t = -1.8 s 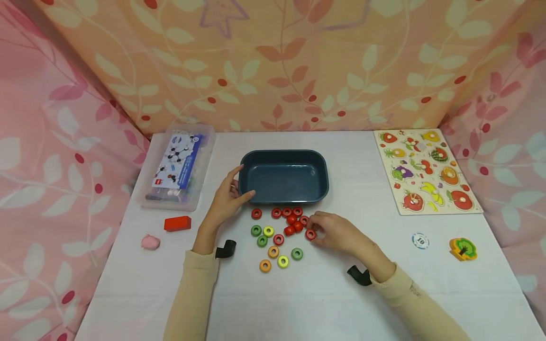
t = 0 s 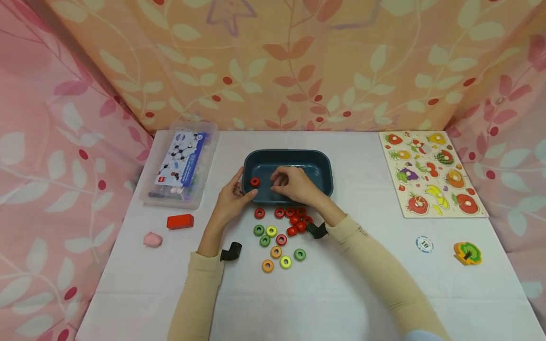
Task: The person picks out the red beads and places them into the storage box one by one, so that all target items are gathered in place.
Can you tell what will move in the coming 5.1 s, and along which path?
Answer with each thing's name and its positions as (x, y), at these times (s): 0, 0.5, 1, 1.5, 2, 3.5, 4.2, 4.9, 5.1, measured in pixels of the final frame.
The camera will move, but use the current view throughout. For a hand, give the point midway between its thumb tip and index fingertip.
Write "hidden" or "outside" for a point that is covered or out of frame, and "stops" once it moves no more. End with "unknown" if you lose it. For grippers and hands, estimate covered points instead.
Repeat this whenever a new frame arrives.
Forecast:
red ring bead: (292, 231) (292, 231) (291, 229) (285, 206) (275, 182) (273, 173) stops
red ring bead: (282, 240) (282, 240) (282, 240) (282, 240) (282, 240) hidden (282, 241) (281, 190) (281, 182)
right hand: (270, 186) (286, 225) (290, 232) (285, 210) (274, 185) (273, 238) (279, 244) (278, 192) (278, 184)

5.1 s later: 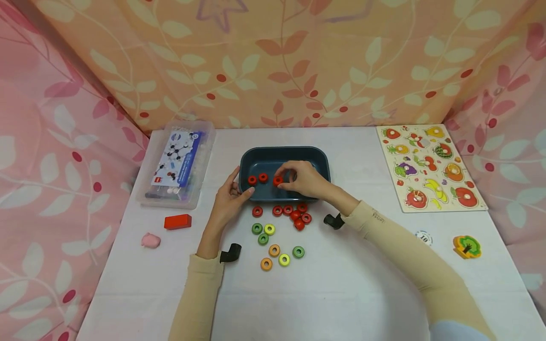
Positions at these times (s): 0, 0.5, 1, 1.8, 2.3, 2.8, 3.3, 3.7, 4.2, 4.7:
red ring bead: (277, 180) (274, 180) (261, 177) stops
red ring bead: (257, 211) (257, 211) (257, 211) (257, 211) (257, 212) (263, 220) (270, 223) (270, 228) (267, 218) (279, 177)
right hand: (275, 182) (271, 181) (265, 179) (259, 197) (254, 223) (257, 223) (261, 228) (265, 232) (262, 221) (273, 180)

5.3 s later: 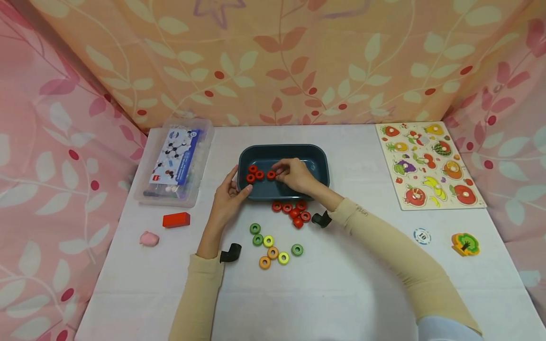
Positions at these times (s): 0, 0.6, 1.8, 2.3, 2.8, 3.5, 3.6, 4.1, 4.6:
red ring bead: (298, 223) (298, 223) (296, 223) (287, 201) (287, 186) (274, 186) stops
right hand: (273, 173) (275, 185) (291, 226) (282, 203) (284, 186) (276, 191) (276, 197) (291, 210) (294, 215)

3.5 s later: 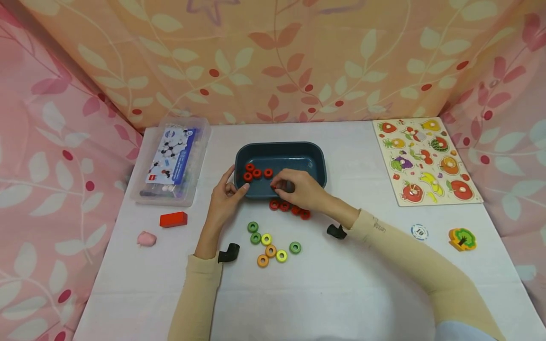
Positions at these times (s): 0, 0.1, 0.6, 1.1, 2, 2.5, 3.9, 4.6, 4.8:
red ring bead: (296, 210) (296, 210) (296, 211) (296, 211) (287, 184) (281, 186) (275, 184) stops
right hand: (273, 190) (273, 195) (288, 208) (292, 213) (283, 187) (281, 184) (298, 225) (300, 227) (297, 225)

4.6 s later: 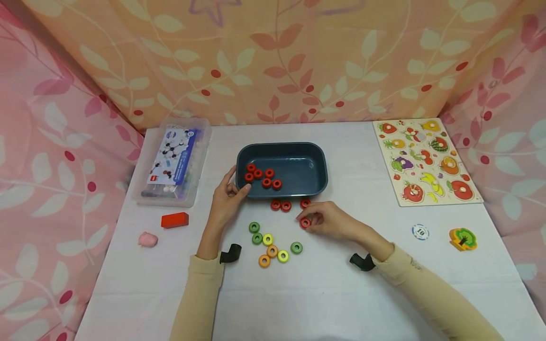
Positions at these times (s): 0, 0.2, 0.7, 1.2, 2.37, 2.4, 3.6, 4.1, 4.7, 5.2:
red ring bead: (305, 223) (301, 221) (292, 187) (283, 175) (277, 170) stops
red ring bead: (305, 203) (305, 203) (305, 203) (305, 203) (305, 203) (305, 203) (305, 203) (314, 210) (310, 216) (307, 173)
right hand: (302, 227) (298, 225) (291, 190) (281, 176) (294, 179) (295, 179) (314, 215) (313, 217) (310, 220) (304, 176)

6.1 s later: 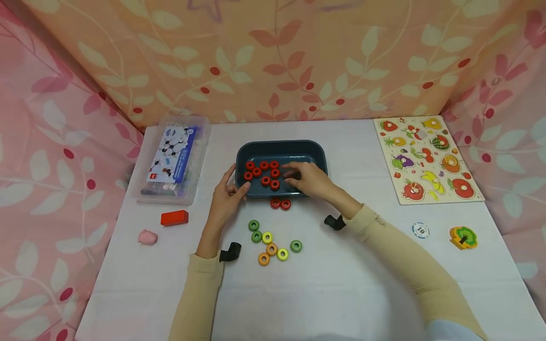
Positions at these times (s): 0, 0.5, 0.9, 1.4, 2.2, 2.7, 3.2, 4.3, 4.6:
red ring bead: (285, 204) (285, 204) (285, 204) (288, 208) (287, 203) (285, 176) (273, 175) stops
red ring bead: (275, 203) (275, 203) (275, 203) (275, 203) (275, 203) (275, 203) (275, 203) (282, 213) (284, 215)
right hand: (282, 175) (281, 189) (285, 217) (290, 219) (286, 206) (283, 179) (278, 176) (276, 225) (279, 221)

